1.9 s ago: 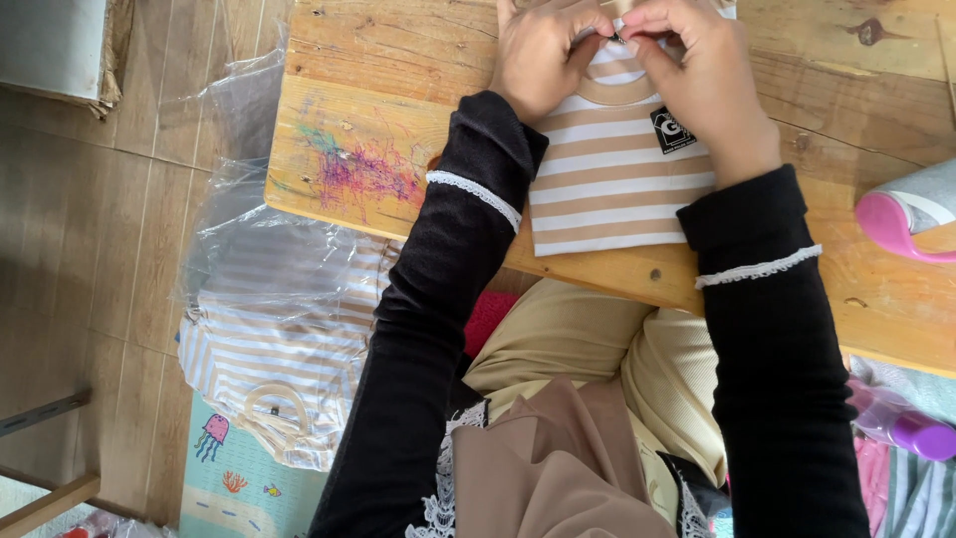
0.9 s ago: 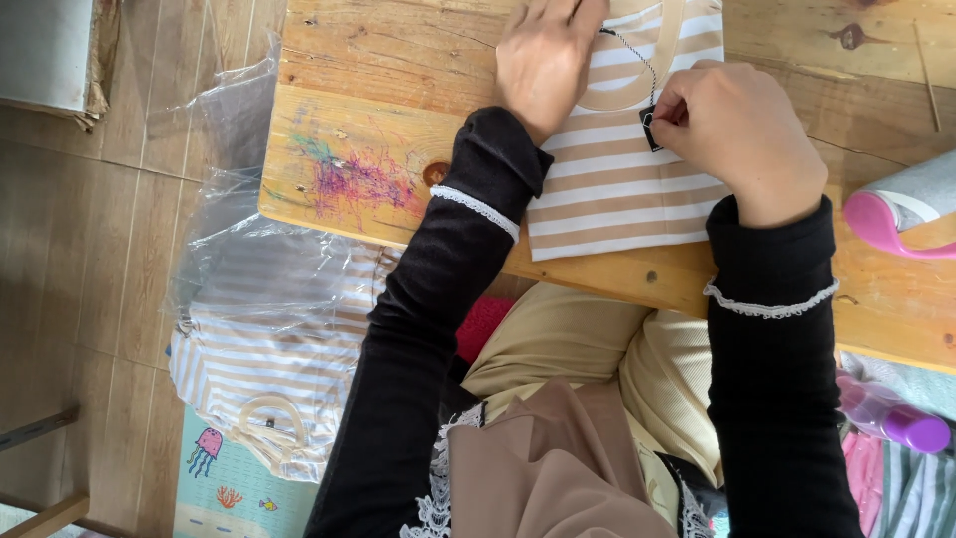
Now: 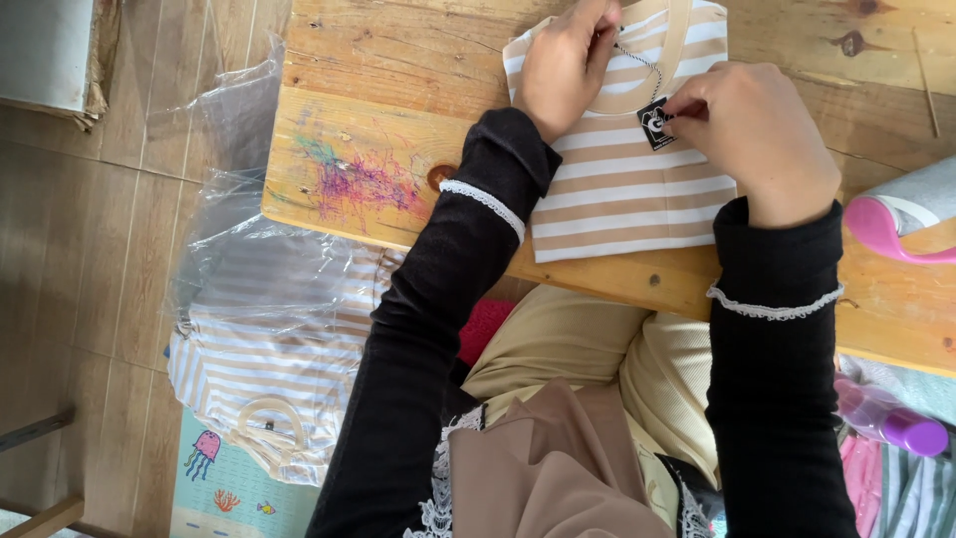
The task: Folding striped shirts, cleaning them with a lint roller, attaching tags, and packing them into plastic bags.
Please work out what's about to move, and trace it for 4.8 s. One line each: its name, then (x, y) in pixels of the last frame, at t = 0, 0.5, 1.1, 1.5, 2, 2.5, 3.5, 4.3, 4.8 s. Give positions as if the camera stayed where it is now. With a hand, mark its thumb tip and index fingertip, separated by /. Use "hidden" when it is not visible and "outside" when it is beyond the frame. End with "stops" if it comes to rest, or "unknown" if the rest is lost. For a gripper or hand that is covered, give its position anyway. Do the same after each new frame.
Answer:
black hang tag with string: (657, 123) (651, 121) (653, 115) (643, 78) (626, 69) (637, 62) (629, 56) (631, 62) (623, 54)
left hand: (608, 36)/(612, 26) (605, 27)/(616, 21) (608, 29)/(626, 20) (612, 32)/(623, 29) (623, 40)/(632, 34) (620, 51)/(624, 46) (615, 46)/(617, 45) (615, 47)/(615, 43) (605, 46)/(610, 43)
right hand: (680, 127)/(675, 109) (674, 126)/(668, 105) (680, 103)/(681, 102) (660, 80)/(655, 68) (639, 51)/(649, 30) (643, 44)/(662, 20) (623, 52)/(628, 34) (630, 41)/(633, 19) (635, 49)/(629, 37)

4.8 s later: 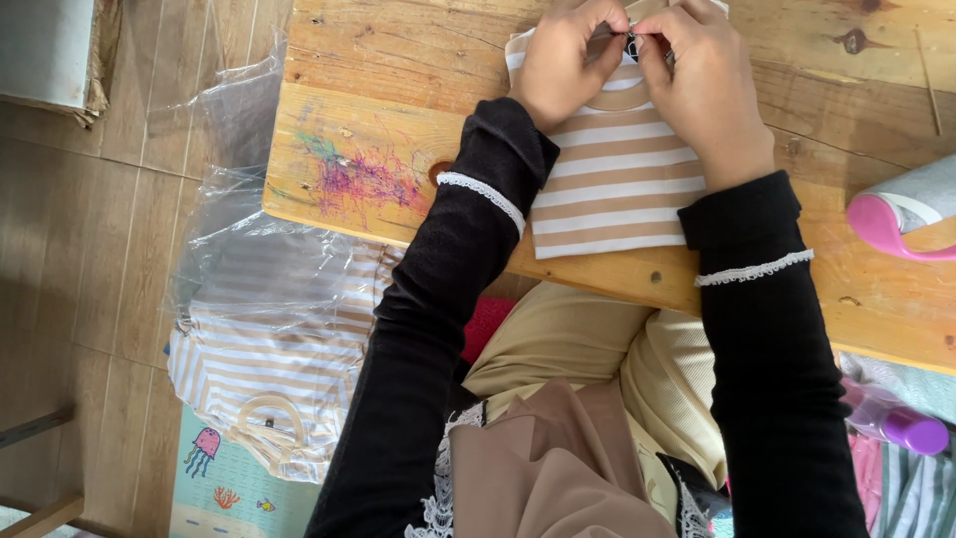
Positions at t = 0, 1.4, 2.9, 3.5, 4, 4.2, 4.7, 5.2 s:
right hand: (645, 43)/(640, 31) (636, 41)/(641, 35) (623, 49)/(628, 37) (638, 43)/(644, 27) (636, 44)/(634, 34) (639, 53)/(634, 41) (643, 44)/(636, 35) (631, 44)/(630, 37)

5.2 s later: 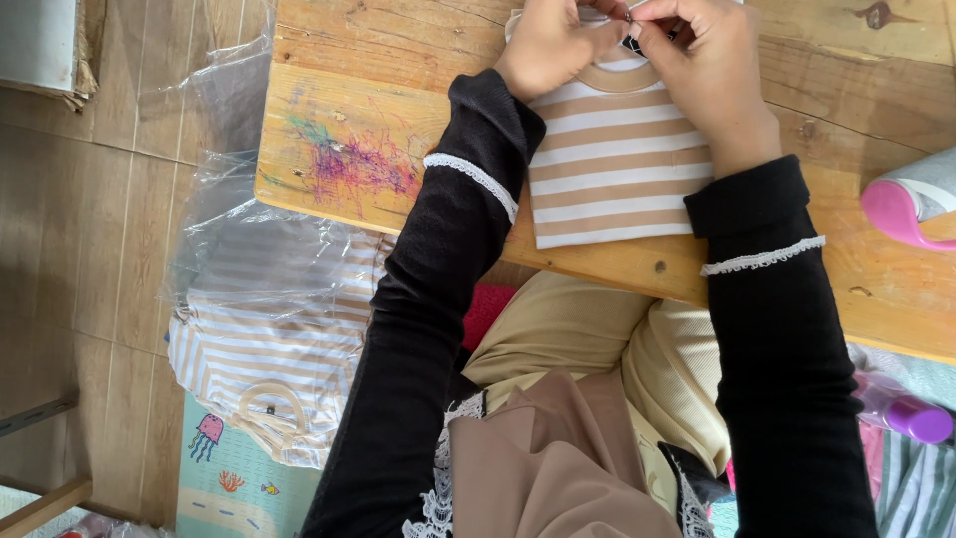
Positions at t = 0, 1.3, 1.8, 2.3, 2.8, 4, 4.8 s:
clear plastic bag: hidden hidden hidden hidden hidden (194, 293) (155, 309)
bunch of clear plastic bags: (267, 262) (267, 262) (267, 262) (267, 262) (267, 262) (208, 272) (251, 301)
left hand: (621, 30)/(625, 11) (610, 20)/(610, 22) (633, 92)/(618, 4) (637, 120)/(611, 16) (403, 331)/(377, 302) (234, 341)/(241, 321) (223, 360)/(209, 336)
right hand: (633, 27)/(633, 20) (641, 42)/(640, 39) (635, 63)/outside (633, 134)/(664, 47) (595, 243)/(608, 177) (575, 248)/(595, 177) (308, 274)/(307, 267)

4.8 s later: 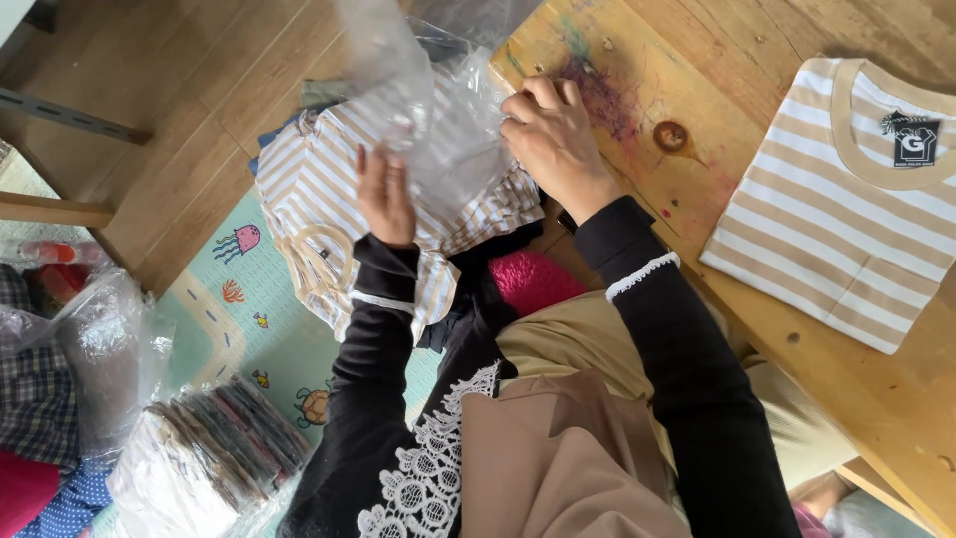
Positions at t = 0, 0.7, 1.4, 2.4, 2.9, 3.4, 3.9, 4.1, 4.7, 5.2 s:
folded beige and white striped shirt: (845, 202) (845, 202) (845, 202) outside outside outside (944, 174) outside outside outside
black hang tag with string: (914, 143) (914, 143) (914, 143) (914, 143) (914, 143) (914, 143) (904, 317) (918, 335) (903, 428) (884, 428)
clear plastic bag: (391, 75) (425, 63) (731, 62) (753, 85) (753, 85) (753, 85) (753, 85) (746, 105) (799, 129) (831, 142)
bunch of clear plastic bags: (456, 127) (456, 158) (466, 147) stops
left hand: (400, 160)/(401, 132) (404, 78)/(410, 69) (657, 149)/(762, 92) unknown
right hand: (508, 139)/(512, 131) (489, 192)/(477, 159) outside outside outside outside outside outside outside outside

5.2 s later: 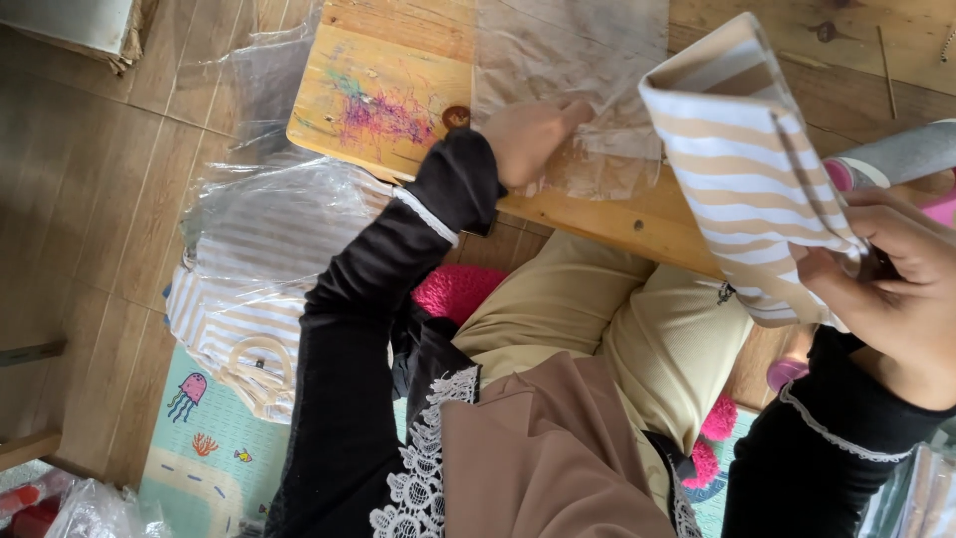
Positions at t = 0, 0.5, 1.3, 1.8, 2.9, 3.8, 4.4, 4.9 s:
folded beige and white striped shirt: (750, 179) (635, 208) (655, 188) (802, 111) (652, 105) (647, 101) (614, 47) (616, 39)
clear plastic bag: (571, 82) (576, 60) (606, 50) (787, 90) (620, 58) (620, 58) (617, 51) (619, 45)
left hand: (542, 151)/(577, 118) (562, 131)/(588, 80) (645, 114)/(660, 111) (722, 226)/(724, 241) (612, 188)/(597, 139) (585, 196)/(597, 150) (596, 189)/(604, 149) (588, 190)/(605, 153)
right hand: (794, 259)/(817, 233) (701, 281)/(710, 254) (699, 261)/(697, 228) (732, 235)/(740, 222) (617, 180)/(608, 137) (600, 160)/(602, 125) (548, 100)/(552, 25) (558, 122)/(569, 40)

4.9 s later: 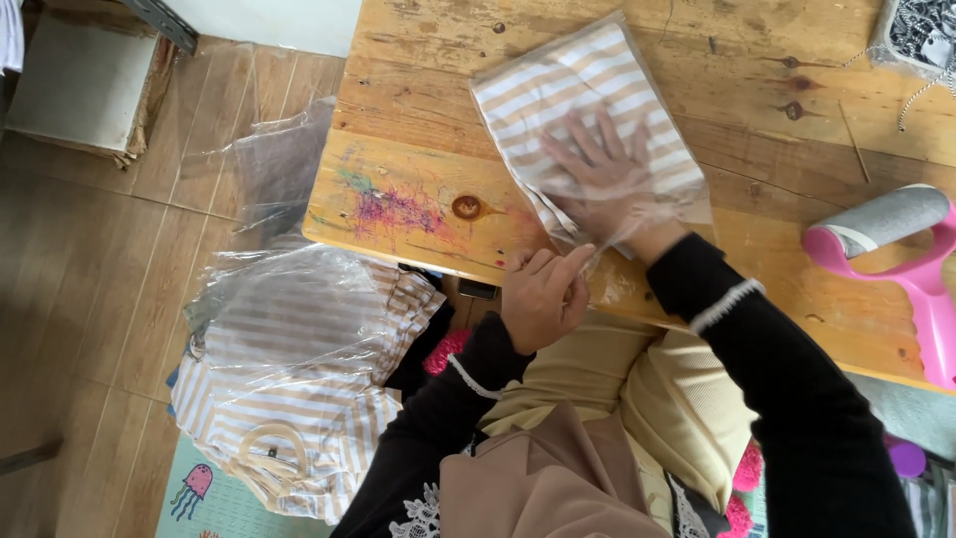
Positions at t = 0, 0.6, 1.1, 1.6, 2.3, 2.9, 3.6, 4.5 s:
folded beige and white striped shirt: (589, 134) (603, 138) (616, 165) (614, 156) (616, 158) (625, 164) (638, 161) (625, 163)
clear plastic bag: (592, 142) (609, 157) (619, 183) (617, 174) (620, 169) (630, 184) (653, 179) (632, 174)
left hand: (575, 272)/(587, 242) (593, 151)/(585, 79) (608, 248)/(578, 225) (621, 235)/(622, 181) (603, 200)/(588, 137) (594, 194)/(580, 141) (647, 274)/(645, 279) (660, 280)/(653, 245)
right hand: (543, 208)/(548, 136) (582, 263)/(574, 205) (657, 277)/(656, 257) (656, 269)/(667, 244) (631, 273)/(645, 225) (682, 272)/(681, 242) (688, 302)/(702, 295) (612, 263)/(601, 221)

